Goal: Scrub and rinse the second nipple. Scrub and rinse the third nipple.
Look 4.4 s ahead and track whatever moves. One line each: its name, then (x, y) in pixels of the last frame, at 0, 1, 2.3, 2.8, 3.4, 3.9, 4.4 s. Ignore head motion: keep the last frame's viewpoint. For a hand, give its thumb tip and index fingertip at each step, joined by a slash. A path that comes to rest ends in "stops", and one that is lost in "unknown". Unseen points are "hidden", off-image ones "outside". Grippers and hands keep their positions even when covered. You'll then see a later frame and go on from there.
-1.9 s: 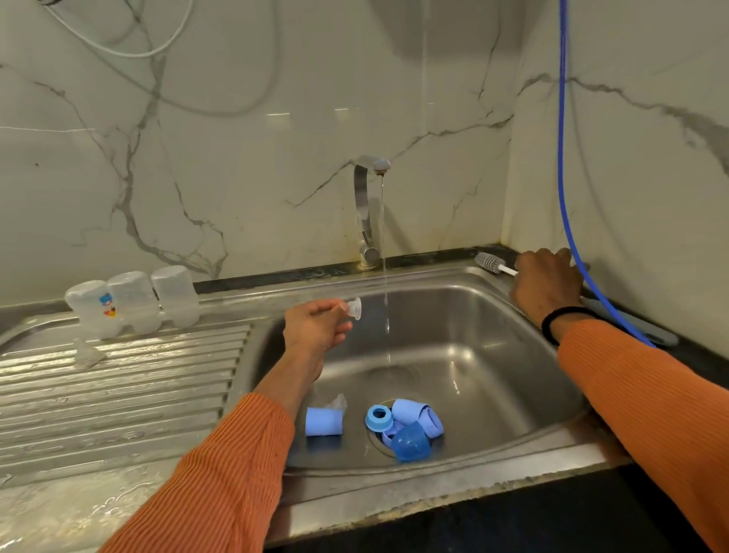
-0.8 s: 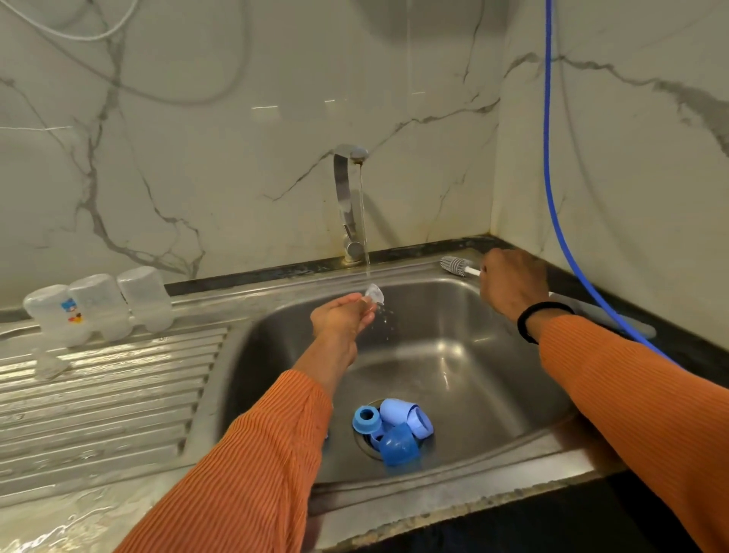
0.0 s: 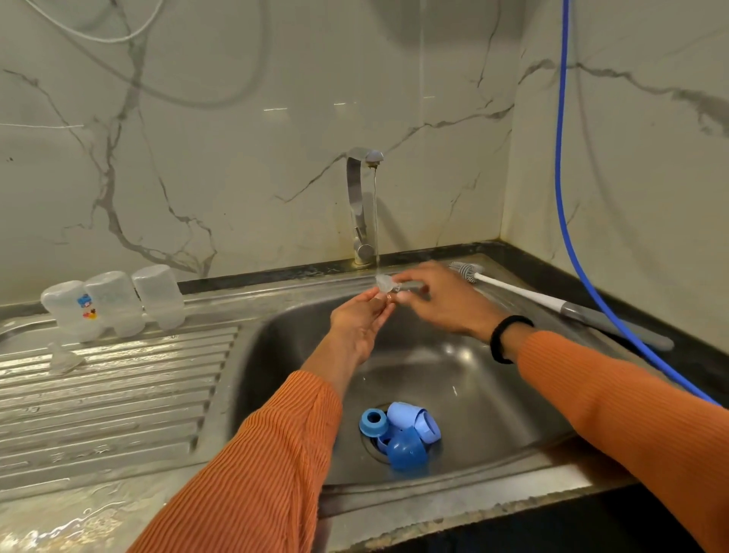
clear silicone bottle nipple: (385, 283) (375, 282) (290, 319) (114, 342) (93, 357) stops
left hand: (384, 301)/(383, 293) (364, 286)/(361, 277) (265, 306)/(271, 274) (28, 317)/(22, 290) (24, 329)/(17, 312) (195, 320)/(195, 322) (310, 365)/(317, 362)
right hand: (397, 296)/(393, 280) (374, 305)/(369, 278) (284, 318)/(285, 304) (111, 338)/(114, 326) (97, 339)/(100, 324) (327, 382)/(323, 377) (335, 394)/(319, 380)

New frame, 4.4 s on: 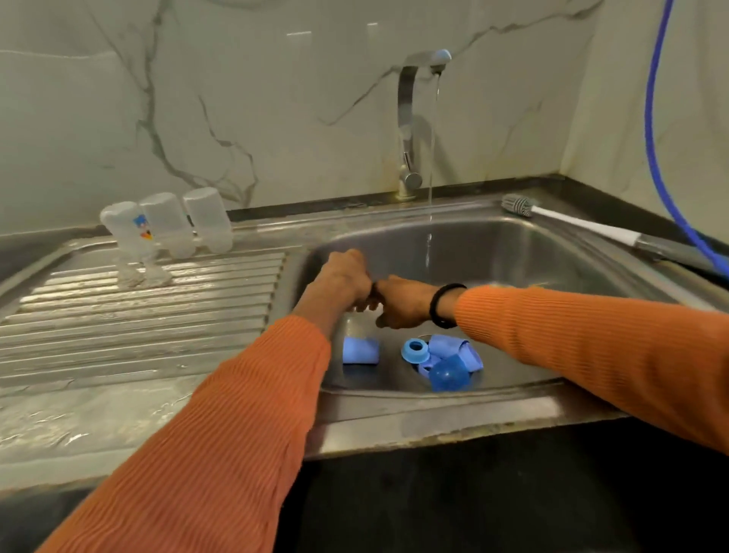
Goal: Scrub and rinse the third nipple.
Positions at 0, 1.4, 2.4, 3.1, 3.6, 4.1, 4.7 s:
clear silicone bottle nipple: hidden (423, 233) (373, 228) (376, 207) (373, 227) (382, 205) (360, 221)
grey and white bottle brush: (615, 234) (615, 234) (522, 248) (493, 265) (517, 241) (498, 251) (494, 251)
left hand: (357, 293)/(363, 291) (423, 231)/(421, 222) (369, 216)/(379, 234) (383, 202)/(384, 213) (380, 209)/(373, 225) (384, 200)/(379, 198) (361, 220)/(359, 224)
right hand: (380, 322)/(364, 309) (501, 211)/(500, 214) (441, 235)/(441, 233) (438, 237)/(431, 244) (438, 234)/(424, 210) (438, 228)/(432, 236) (429, 237)/(425, 242)

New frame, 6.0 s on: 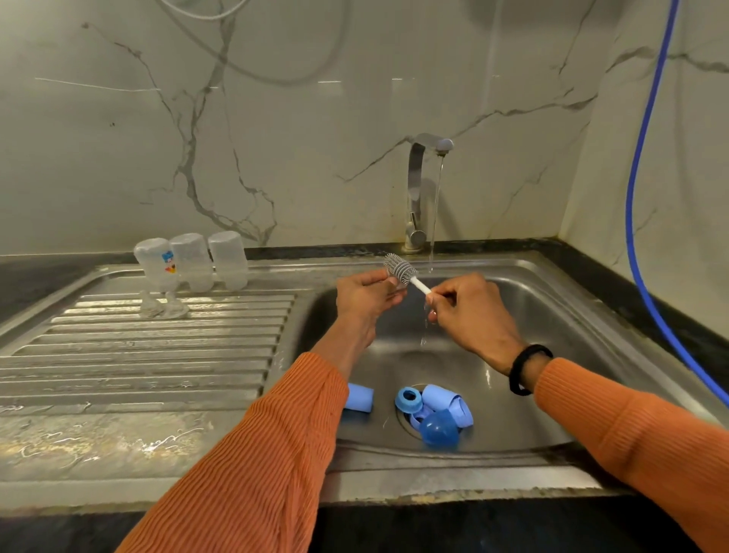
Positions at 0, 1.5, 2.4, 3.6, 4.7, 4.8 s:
clear silicone bottle nipple: (394, 282) (419, 299) (416, 294) (413, 295) (450, 273) (454, 271)
grey and white bottle brush: (473, 323) (634, 304) (596, 304) (585, 291) stops
left hand: (395, 284)/(391, 278) (419, 304)/(406, 284) (417, 299)/(402, 284) (415, 300)/(400, 284) (432, 270)/(453, 255) (431, 269)/(457, 257)
right hand: (433, 294)/(428, 301) (591, 279)/(589, 269) (558, 289)/(560, 279) (545, 276)/(554, 264) (438, 280)/(441, 266) (438, 277)/(435, 268)

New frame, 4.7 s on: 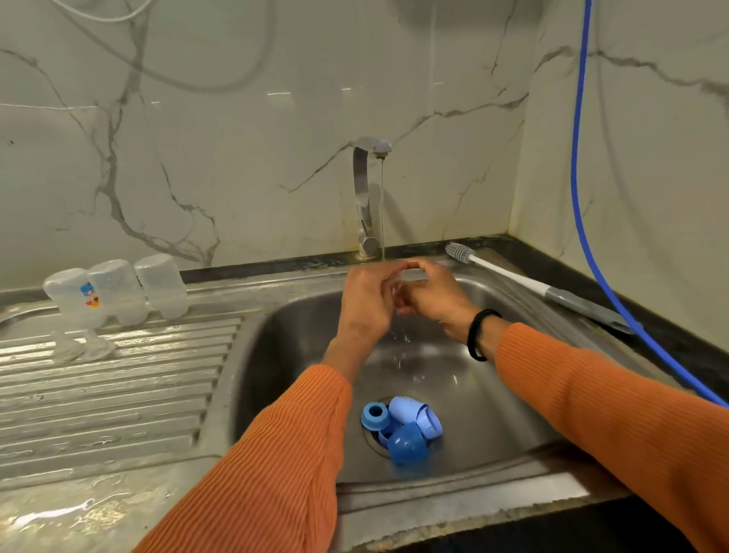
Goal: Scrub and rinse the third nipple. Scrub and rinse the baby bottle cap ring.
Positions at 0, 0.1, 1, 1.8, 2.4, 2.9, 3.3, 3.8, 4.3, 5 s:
clear silicone bottle nipple: (401, 279) (405, 276) (378, 262) (385, 268) (362, 307) (171, 326) (126, 337) stops
blue bottle cap ring: (376, 415) (376, 415) (376, 415) (376, 415) (376, 415) (376, 415) (376, 415) (376, 415) (376, 415) (386, 351)
left hand: (385, 277)/(404, 260) (383, 277)/(407, 262) (378, 266)/(369, 249) (384, 268)/(377, 261) (322, 324)/(319, 315) (140, 343)/(141, 335) (57, 357)/(69, 337) (75, 348)/(74, 341) (253, 324)/(255, 321) (386, 432)/(387, 396)
right hand: (392, 287)/(393, 272) (391, 284)/(387, 275) (382, 273)/(379, 265) (378, 279)/(383, 261) (360, 299)/(348, 289) (169, 319)/(172, 307) (127, 327)/(114, 325) (149, 321)/(144, 302) (365, 351)/(366, 348) (409, 379)/(396, 373)

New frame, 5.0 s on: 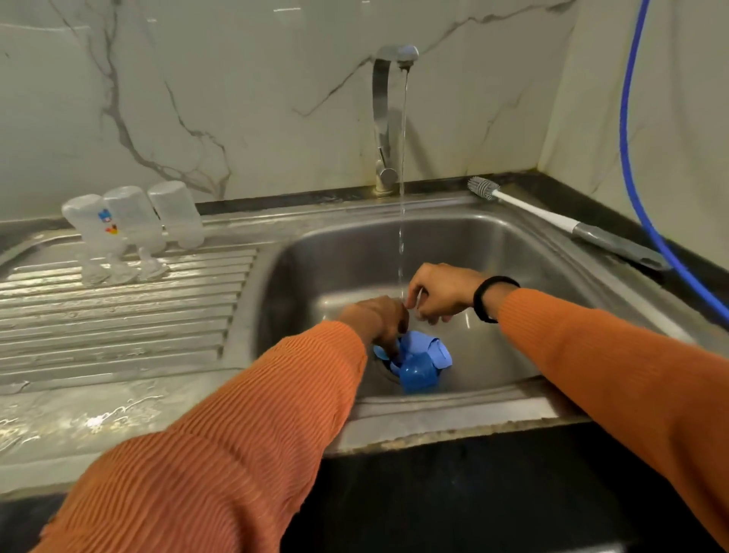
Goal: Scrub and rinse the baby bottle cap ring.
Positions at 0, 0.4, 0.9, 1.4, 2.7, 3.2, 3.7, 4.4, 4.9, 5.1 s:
grey and white bottle brush: (563, 222) (563, 222) (563, 222) (563, 222) (560, 214) (472, 247) (472, 247) (462, 231) (466, 228) (451, 232)
blue bottle cap ring: (401, 286) (409, 250) (402, 216) (394, 217) (393, 223) (331, 247) (339, 223) (327, 210) (331, 207) (317, 216)
left hand: (398, 360)/(400, 329) (401, 241)/(399, 253) (403, 201)/(396, 205) (387, 217)/(388, 203) (404, 224)/(398, 209) (327, 230)/(337, 244) (335, 211)/(347, 222) (317, 199)/(337, 212) (317, 196)/(337, 207) (304, 203)/(326, 215)
right hand: (423, 312)/(410, 307) (409, 265)/(402, 254) (415, 191)/(402, 205) (403, 205)/(398, 210) (540, 212)/(537, 201) (420, 238)/(414, 238) (417, 228)/(407, 233) (413, 219)/(406, 219) (416, 211)/(412, 215) (403, 228)/(391, 222)

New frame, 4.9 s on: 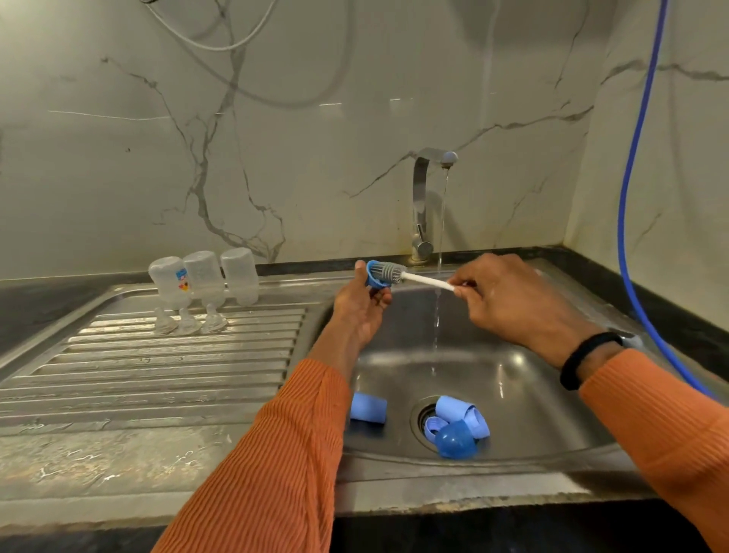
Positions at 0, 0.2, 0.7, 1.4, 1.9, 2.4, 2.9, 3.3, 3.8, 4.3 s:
grey and white bottle brush: (505, 301) (491, 305) (503, 288) (471, 319) (478, 319) (473, 325) (479, 328) (474, 336) (471, 341) (475, 326)
blue bottle cap ring: (376, 275) (362, 283) (369, 274) (380, 271) (386, 268) (384, 269) (385, 268) (370, 266) (366, 274) (375, 286)
left hand: (365, 266)/(381, 275) (353, 271)/(371, 282) (359, 263)/(368, 274) (376, 265)/(381, 270) (383, 267)/(385, 267) (379, 270)/(380, 273) (378, 272)/(385, 273) (367, 270)/(370, 271) (365, 274)/(363, 274) (357, 270)/(373, 284)
right hand: (457, 283)/(453, 287) (446, 298)/(434, 292) (469, 273)/(454, 261) (439, 294)/(423, 276) (448, 295)/(431, 277) (444, 301)/(428, 284) (457, 303)/(439, 289) (449, 312)/(430, 299) (439, 323)/(422, 313) (449, 301)/(431, 289)

